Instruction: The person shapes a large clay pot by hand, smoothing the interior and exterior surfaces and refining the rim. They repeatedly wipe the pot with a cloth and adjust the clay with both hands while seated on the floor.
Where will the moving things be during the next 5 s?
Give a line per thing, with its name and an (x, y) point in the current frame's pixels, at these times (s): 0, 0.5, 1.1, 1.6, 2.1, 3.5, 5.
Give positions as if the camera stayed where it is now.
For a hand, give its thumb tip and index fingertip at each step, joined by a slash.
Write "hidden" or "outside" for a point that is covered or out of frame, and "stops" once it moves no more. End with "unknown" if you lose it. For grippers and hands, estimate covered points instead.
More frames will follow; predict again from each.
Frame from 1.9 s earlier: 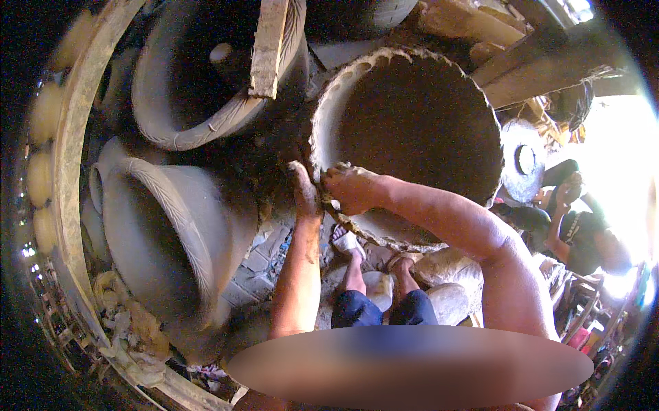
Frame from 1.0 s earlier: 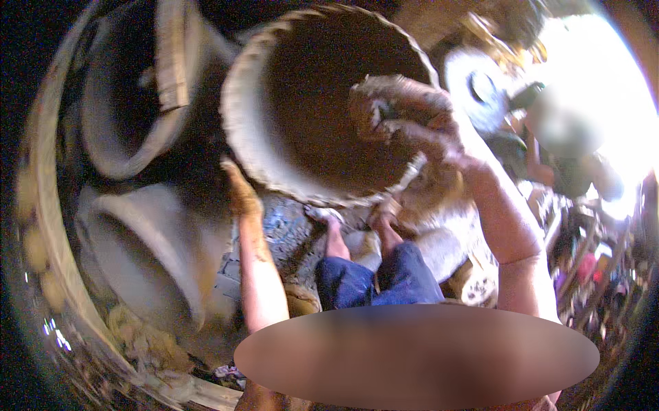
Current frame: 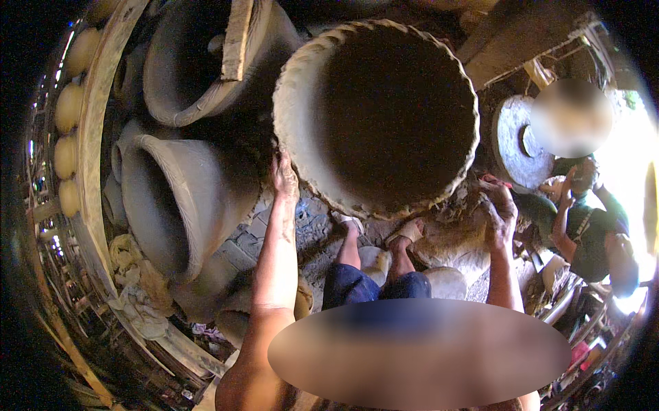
large wet clay pot with rough rim: (376, 119) (381, 121) (392, 132) (388, 131) (386, 132) (379, 126) (380, 128)
left hand: (269, 145)/(273, 140) (265, 149)/(279, 137) (279, 151)/(277, 137) (277, 165)/(268, 150) (276, 159)/(264, 148) (267, 167)/(266, 151) (267, 163)/(289, 146)
right hand: (481, 197)/(482, 186) (311, 148)/(309, 136) (306, 135)/(311, 133) (309, 142)/(311, 141) (309, 146)/(311, 142) (313, 149)/(308, 146) (312, 145)/(312, 141)

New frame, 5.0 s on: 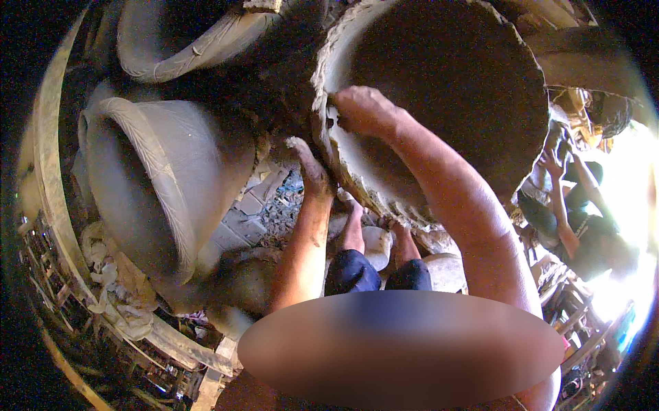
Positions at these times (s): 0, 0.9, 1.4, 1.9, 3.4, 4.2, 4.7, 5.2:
left hand: (280, 134)/(307, 114) (293, 136)/(289, 117) (284, 146)/(275, 130) (280, 137)/(302, 119) (287, 140)/(277, 123) (293, 120)/(286, 100) (295, 129)/(292, 111) (296, 121)/(293, 95)
right hand: (342, 117)/(342, 111) (341, 125)/(335, 114) (345, 127)/(337, 120) (348, 123)/(335, 113) (347, 126)/(336, 116) (364, 166)/(354, 157) (366, 163)/(352, 151) (362, 167)/(351, 154)

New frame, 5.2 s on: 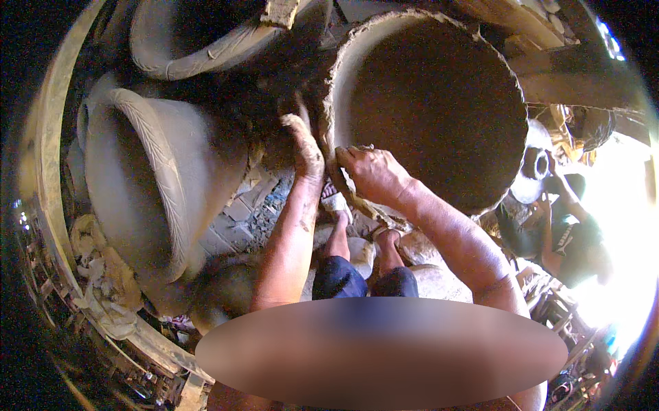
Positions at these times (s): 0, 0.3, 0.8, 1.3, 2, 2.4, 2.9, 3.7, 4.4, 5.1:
left hand: (292, 130)/(292, 105) (305, 178)/(288, 162) (286, 163)/(283, 144) (299, 149)/(282, 136) (287, 131)/(289, 105) (286, 144)/(281, 126) (289, 146)/(280, 131) (292, 162)/(283, 143) (291, 143)/(290, 129) (286, 152)/(278, 131)
right hand: (352, 174)/(343, 163) (342, 132)/(337, 123) (342, 138)/(336, 129) (333, 136)/(331, 126) (352, 180)/(340, 170) (341, 170)/(334, 159) (342, 172)/(334, 161) (342, 146)/(331, 137) (351, 178)/(342, 166) (346, 142)/(335, 136)

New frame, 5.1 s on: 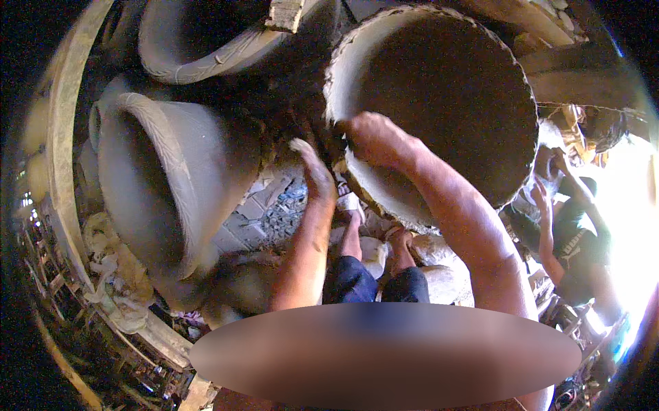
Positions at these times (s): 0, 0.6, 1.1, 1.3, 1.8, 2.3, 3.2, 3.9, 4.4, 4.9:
left hand: (297, 153)/(290, 132) (305, 163)/(298, 146) (307, 159)/(319, 135) (308, 145)/(320, 126) (311, 146)/(324, 123) (300, 141)/(308, 112) (311, 146)/(306, 118) (296, 145)/(294, 121) (299, 147)/(299, 124) (299, 163)/(307, 143)
right hand: (357, 144)/(345, 137) (354, 148)/(346, 137) (363, 154)/(346, 147) (368, 180)/(357, 170) (371, 188)/(360, 175) (370, 183)/(356, 168) (360, 182)/(353, 171) (362, 165)/(349, 158) stops

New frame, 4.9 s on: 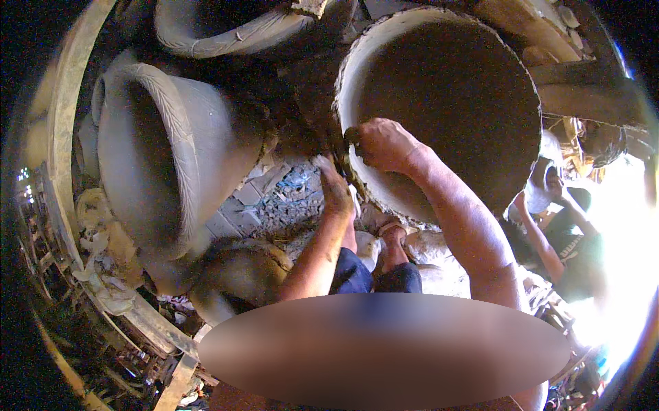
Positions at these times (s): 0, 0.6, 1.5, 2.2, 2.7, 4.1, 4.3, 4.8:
large wet clay pot with rough rim: (437, 118) (437, 118) (434, 122) (409, 139) (378, 138) (440, 176) (446, 183) (439, 195)
left hand: (306, 148)/(314, 130) (314, 149)/(313, 122) (308, 156)/(315, 140) (283, 115)/(286, 96) (287, 78)/(295, 72) (374, 186)/(385, 158) (389, 199)/(393, 175) (401, 206)/(423, 180)
right hand: (365, 155)/(354, 145) (364, 162)/(350, 151) (359, 160)/(356, 154) (499, 234)/(504, 220) (491, 231)/(496, 221) (465, 240)/(472, 216) (437, 261)/(441, 231) (457, 278)/(466, 262)

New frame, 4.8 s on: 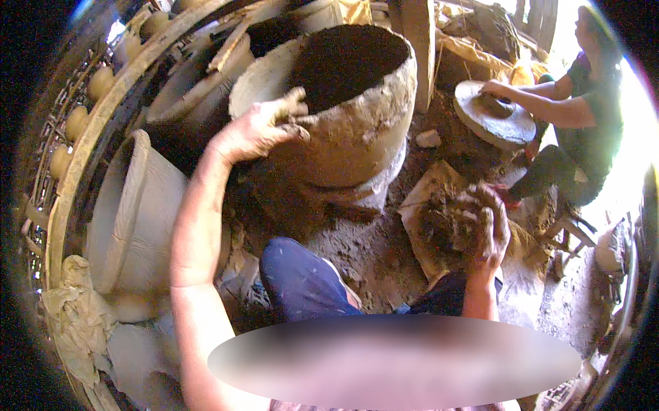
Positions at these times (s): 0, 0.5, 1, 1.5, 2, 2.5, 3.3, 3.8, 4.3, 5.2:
large wet clay pot with rough rim: (332, 103) (333, 98) (342, 98) (357, 93) (355, 96) (360, 97) (349, 95) stops
left hand: (301, 133)/(309, 104) (311, 120)/(303, 88) (323, 120)/(326, 111) (363, 100)/(355, 84) (388, 102)/(381, 119) (400, 96)/(394, 117) (396, 106)/(394, 124) (400, 100)/(399, 121) (392, 101)/(395, 118) (396, 89)/(407, 118)
right hand: (486, 209)/(480, 187) (428, 143)/(430, 126) (407, 149)/(408, 139) (367, 173)/(369, 158) (387, 145)/(390, 134) (366, 163)/(372, 139) (390, 151)/(395, 137) (367, 176)/(370, 153) (355, 178)/(358, 149) (372, 161)/(375, 140)

